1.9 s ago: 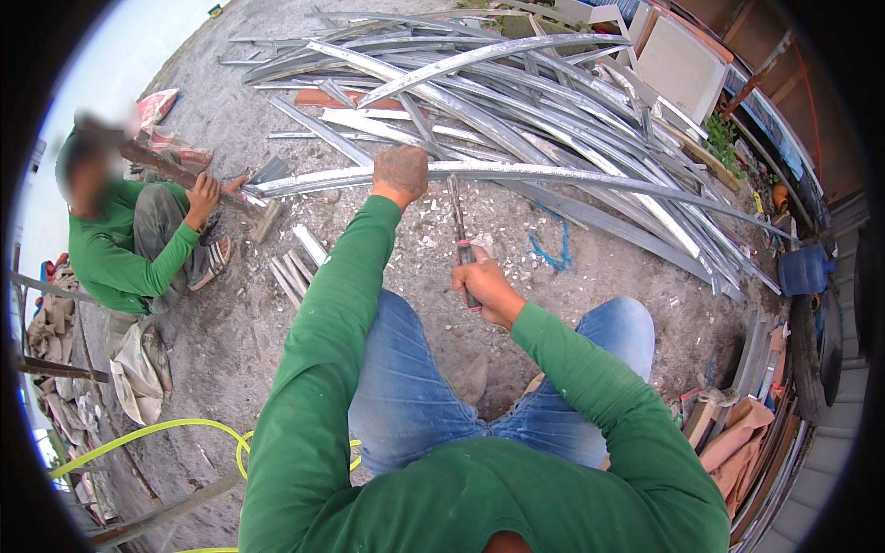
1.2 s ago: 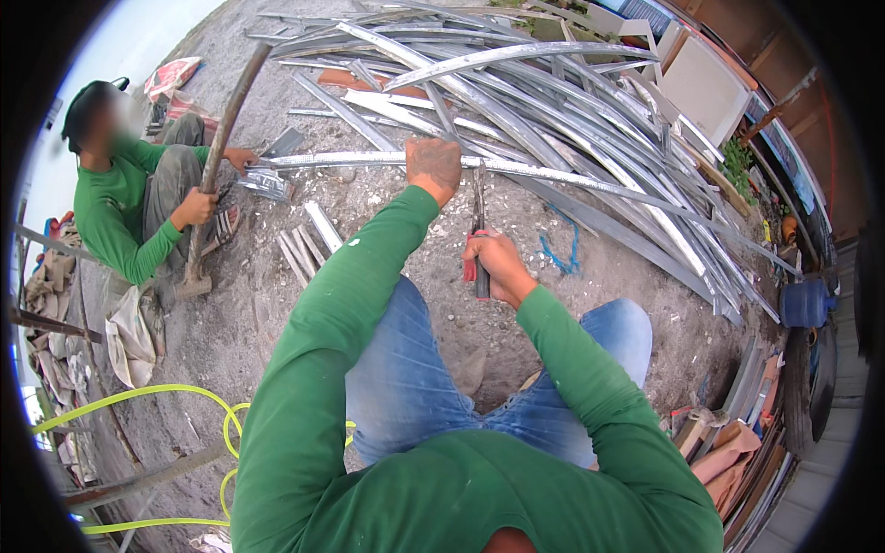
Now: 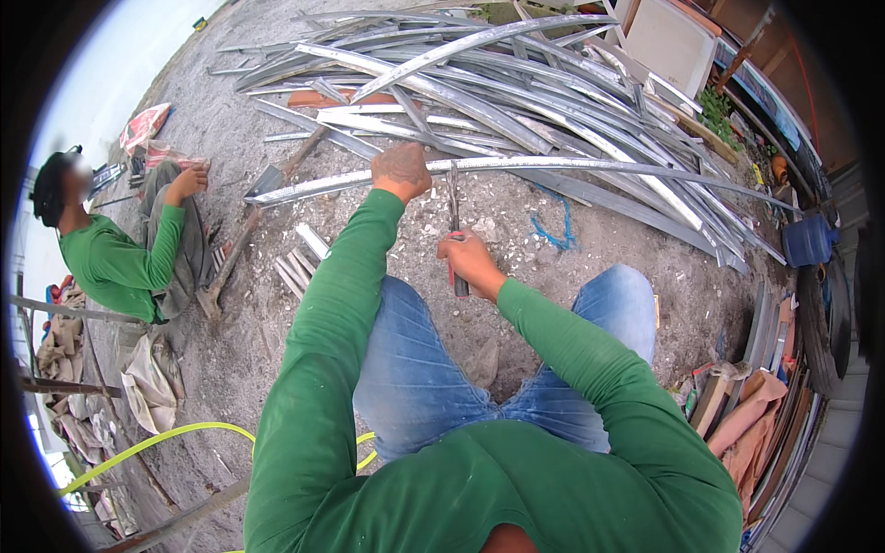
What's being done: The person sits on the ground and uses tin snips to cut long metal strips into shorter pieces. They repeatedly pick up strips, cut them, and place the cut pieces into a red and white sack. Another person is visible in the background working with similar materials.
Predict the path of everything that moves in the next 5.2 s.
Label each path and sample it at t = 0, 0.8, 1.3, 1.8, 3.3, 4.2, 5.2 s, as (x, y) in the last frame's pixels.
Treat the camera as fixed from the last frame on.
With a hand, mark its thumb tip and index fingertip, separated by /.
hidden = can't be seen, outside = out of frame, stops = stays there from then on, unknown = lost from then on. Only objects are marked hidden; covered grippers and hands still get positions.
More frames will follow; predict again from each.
red-handled tin snips: (455, 232) (454, 225) (462, 248) (485, 307) stops
long galvanized metal channel strip: (505, 163) (538, 158) (510, 173) (502, 151) (488, 42) (484, 59) (496, 68)
left hand: (418, 169)/(414, 163) (408, 166)/(403, 164) (413, 172)/(411, 170) (420, 178)/(425, 145) (217, 113)/outside (274, 43)/(323, 16) (291, 45)/(330, 26)
right hand: (440, 246)/(446, 249) (433, 244)/(442, 249) (451, 265)/(462, 261) (541, 174)/(542, 117) (515, 100)/(515, 62) (548, 144)/(571, 113) (585, 128)/(584, 71)

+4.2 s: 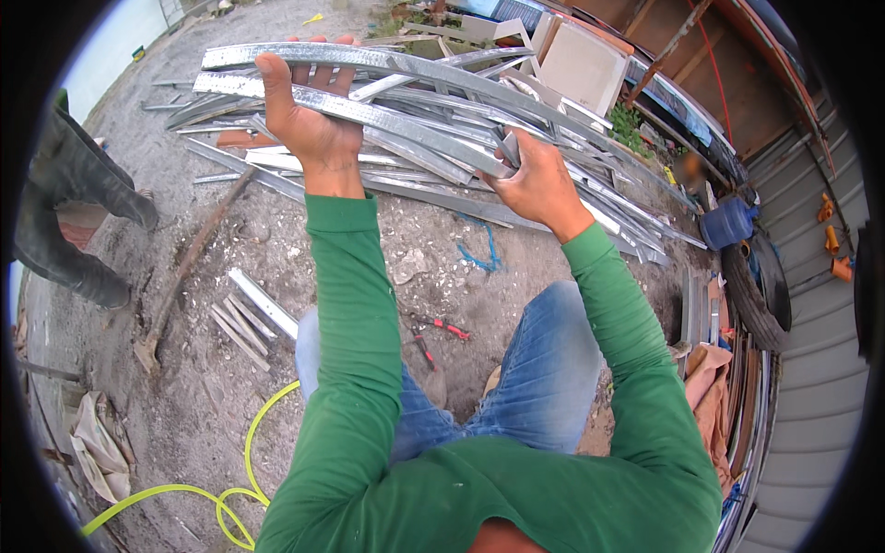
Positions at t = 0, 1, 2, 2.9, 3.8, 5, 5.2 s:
red-handled tin snips: (429, 333) (429, 333) (429, 333) (429, 333) (429, 333) (433, 274) (430, 274)
long galvanized metal channel strip: (436, 97) (447, 105) (434, 144) (430, 242) (419, 213) (426, 197) (425, 198)
left hand: (260, 64)/(297, 46) (276, 68)/(307, 56) (422, 85)/(326, 66) (374, 291)/(344, 255) (376, 214)/(366, 186) (378, 199)/(372, 172) (379, 202)/(370, 173)
right hand: (482, 171)/(502, 143) (515, 154)/(515, 105) (438, 169)/(435, 124) (502, 359)/(488, 313) (416, 341)/(450, 302) (417, 296)/(423, 276) (415, 301)/(427, 269)

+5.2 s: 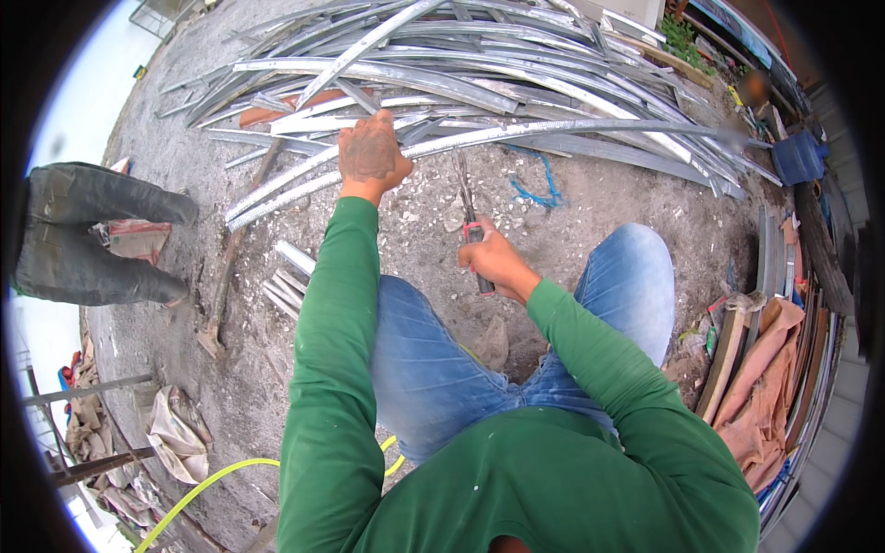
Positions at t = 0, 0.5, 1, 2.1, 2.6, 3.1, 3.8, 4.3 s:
red-handled tin snips: (472, 228) (466, 223) (465, 245) (463, 225) (467, 221) (466, 222) (473, 245) (465, 321)
long galvanized metal channel strip: (456, 140) (459, 146) (455, 146) (455, 153) (457, 149) (458, 149) (475, 148) (463, 126)
left hand: (403, 153)/(385, 124) (397, 162)/(387, 135) (391, 164)/(382, 139) (391, 167)/(383, 141) (394, 168)/(383, 140) (394, 171)/(381, 141) (407, 169)/(396, 138) (390, 147)/(379, 95)
right hand: (460, 258)/(473, 217) (448, 236)/(458, 231) (452, 267)/(453, 250) (455, 248)/(462, 223) (457, 245)/(463, 230) (452, 246)/(459, 236) (458, 264)/(471, 245) (579, 142)/(567, 109)

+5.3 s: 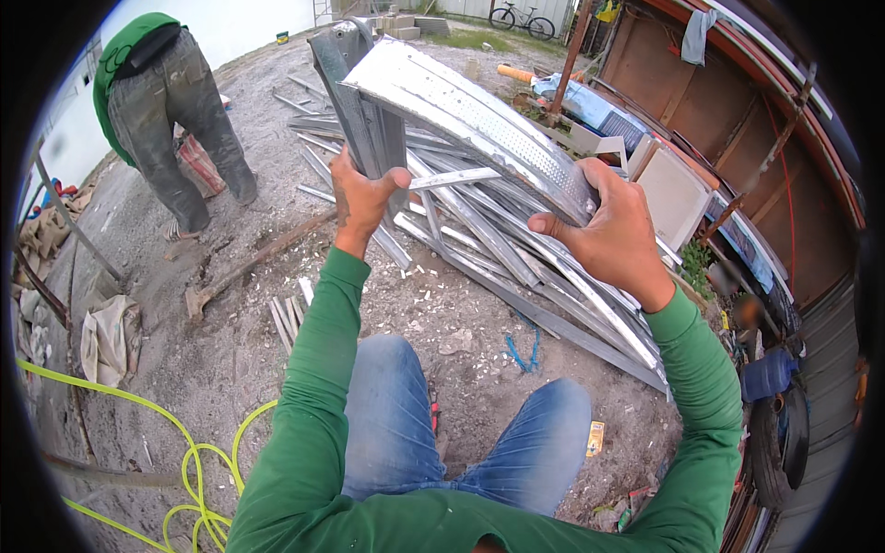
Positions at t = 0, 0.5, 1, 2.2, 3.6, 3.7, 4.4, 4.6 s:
long galvanized metal channel strip: (463, 118) (495, 115) (486, 181) (443, 227) (385, 272) (384, 267) (404, 243) (452, 250)
left hand: (410, 170)/(375, 138) (453, 180)/(476, 142) (460, 284)/(475, 212) (430, 266)/(454, 232) (400, 255)/(418, 245) (405, 255)/(420, 245) (408, 257)/(427, 237) (399, 257)/(430, 233)
right hand: (528, 224)/(569, 178) (540, 206)/(587, 146) (586, 314)/(577, 205) (521, 310)/(485, 219) (437, 315)/(417, 250) (434, 312)/(418, 251) (450, 283)/(440, 229) (526, 314)/(533, 261)

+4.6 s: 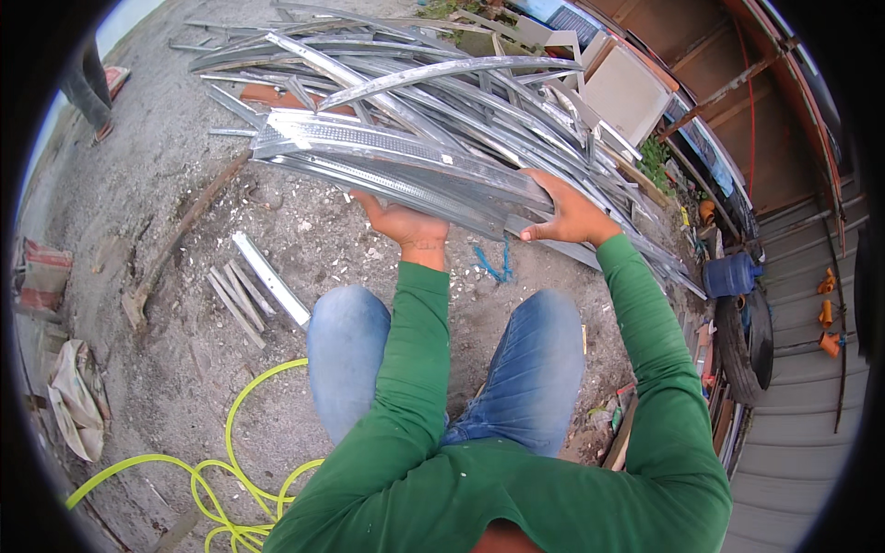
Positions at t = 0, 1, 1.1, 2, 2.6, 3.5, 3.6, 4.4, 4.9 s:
long galvanized metal channel strip: (415, 169) (423, 287) (428, 287) (393, 289) (394, 292) (379, 308) (398, 280) stops
left hand: (350, 191)/(381, 150) (370, 348)/(384, 254) (369, 342)/(387, 267) (351, 344)/(348, 279) (358, 352)/(355, 278) (343, 368)/(336, 301) (352, 348)/(350, 279) stops
right hand: (518, 237)/(516, 172) (498, 264)/(513, 243) (522, 269)/(536, 272) (416, 337)/(423, 329) (426, 331)/(436, 318) (396, 329)/(405, 314) (400, 316)/(409, 301) (405, 319)/(417, 317) (404, 321)/(419, 314)

